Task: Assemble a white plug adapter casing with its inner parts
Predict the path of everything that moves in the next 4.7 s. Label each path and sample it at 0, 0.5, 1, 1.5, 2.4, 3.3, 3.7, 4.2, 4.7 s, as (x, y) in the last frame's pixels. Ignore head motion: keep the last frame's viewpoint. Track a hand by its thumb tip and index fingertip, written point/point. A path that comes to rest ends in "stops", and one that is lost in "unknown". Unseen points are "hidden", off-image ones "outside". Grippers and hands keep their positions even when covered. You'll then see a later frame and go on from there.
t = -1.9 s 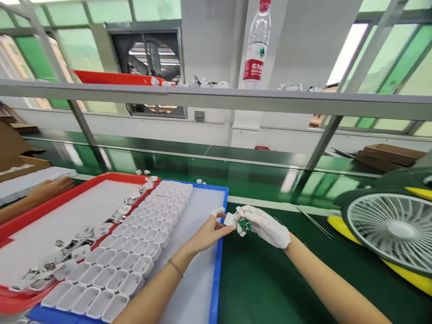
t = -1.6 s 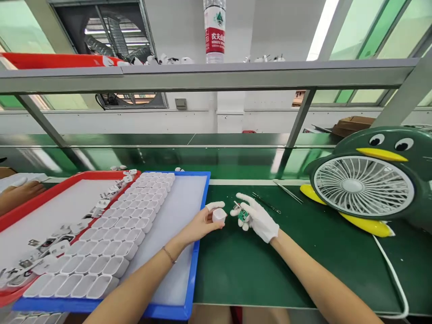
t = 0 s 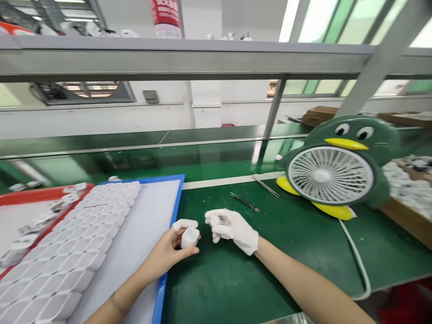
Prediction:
white plug adapter casing: (190, 238) (192, 239) (195, 240) (193, 243) (195, 243) (198, 238) (198, 241) (198, 249) (191, 242)
circuit board with wired white plug cap: (215, 222) (214, 223) (216, 229) (214, 241) (212, 239) (214, 238) (200, 226) (201, 235) (198, 247)
left hand: (200, 247)/(195, 227) (201, 249)/(197, 227) (200, 248)/(198, 225) (199, 250)/(200, 227) (198, 251)/(202, 228) (200, 245)/(206, 230) (204, 239)/(199, 237) (207, 250)/(200, 250) (192, 246)/(197, 228)
right hand: (212, 230)/(208, 217) (211, 236)/(207, 217) (211, 237)/(209, 220) (216, 245)/(212, 220) (214, 243)/(206, 220) (212, 246)/(213, 208) (201, 244)/(204, 229) (204, 254)/(201, 243) (209, 253)/(203, 254)

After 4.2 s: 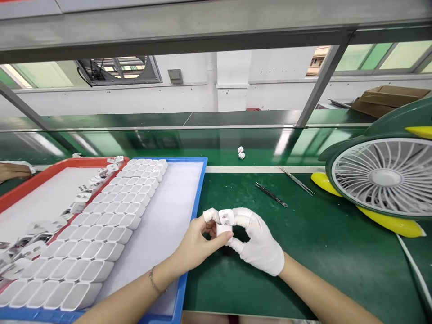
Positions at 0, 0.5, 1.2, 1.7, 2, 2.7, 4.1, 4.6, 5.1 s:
white plug adapter casing: (224, 230) (217, 222) (212, 215) (208, 215) (215, 218) (217, 220) stops
circuit board with wired white plug cap: (226, 217) (223, 228) (222, 221) (220, 220) (227, 222) (229, 226) (225, 225) (225, 226) (228, 227)
black tweezers: (271, 194) (271, 194) (271, 194) (252, 207) (232, 211) (231, 212) (227, 220) stops
left hand: (231, 232)/(224, 231) (216, 226)/(223, 210) (211, 219)/(215, 204) (211, 221)/(210, 205) (218, 225)/(219, 210) (220, 227)/(221, 211) (214, 221)/(221, 209) stops
right hand: (229, 235)/(227, 225) (233, 235)/(229, 236) (259, 195)/(263, 179) (247, 207)/(249, 203) (241, 217)/(235, 214) (238, 217)/(233, 215) (239, 229)/(228, 222) (236, 229)/(230, 228) (237, 224)/(233, 225)

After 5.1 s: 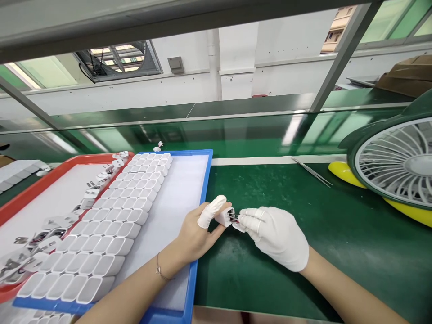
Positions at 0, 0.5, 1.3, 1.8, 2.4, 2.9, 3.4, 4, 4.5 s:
white plug adapter casing: (225, 216) (221, 209) (199, 200) (208, 206) (205, 204) (210, 210) (209, 206) stops
circuit board with wired white plug cap: (236, 223) (234, 214) (193, 184) (204, 190) (197, 187) (201, 190) stops
black tweezers: (236, 217) (242, 208) (255, 186) (277, 212) (277, 212) (244, 229) (237, 225) stops
left hand: (222, 220)/(229, 204) (224, 218)/(223, 202) (195, 192)/(200, 197) (205, 196)/(205, 202) (200, 195)/(205, 200) (204, 201)/(209, 208) (204, 198)/(206, 202) stops
right hand: (247, 220)/(242, 221) (253, 214)/(249, 212) (265, 198)/(257, 188) (239, 217)/(233, 197) (261, 191)/(260, 177) (239, 227)/(240, 222) (241, 223)/(236, 223) stops

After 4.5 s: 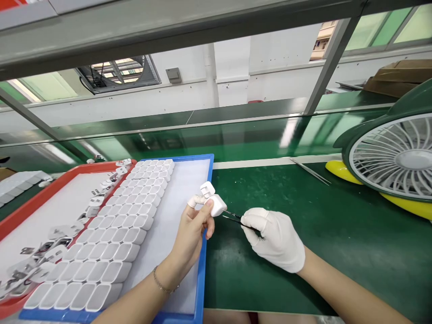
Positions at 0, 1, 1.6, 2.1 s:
right hand: (247, 221)/(244, 222) (246, 219)/(242, 213) (245, 219)/(238, 215) (245, 218)/(238, 215)

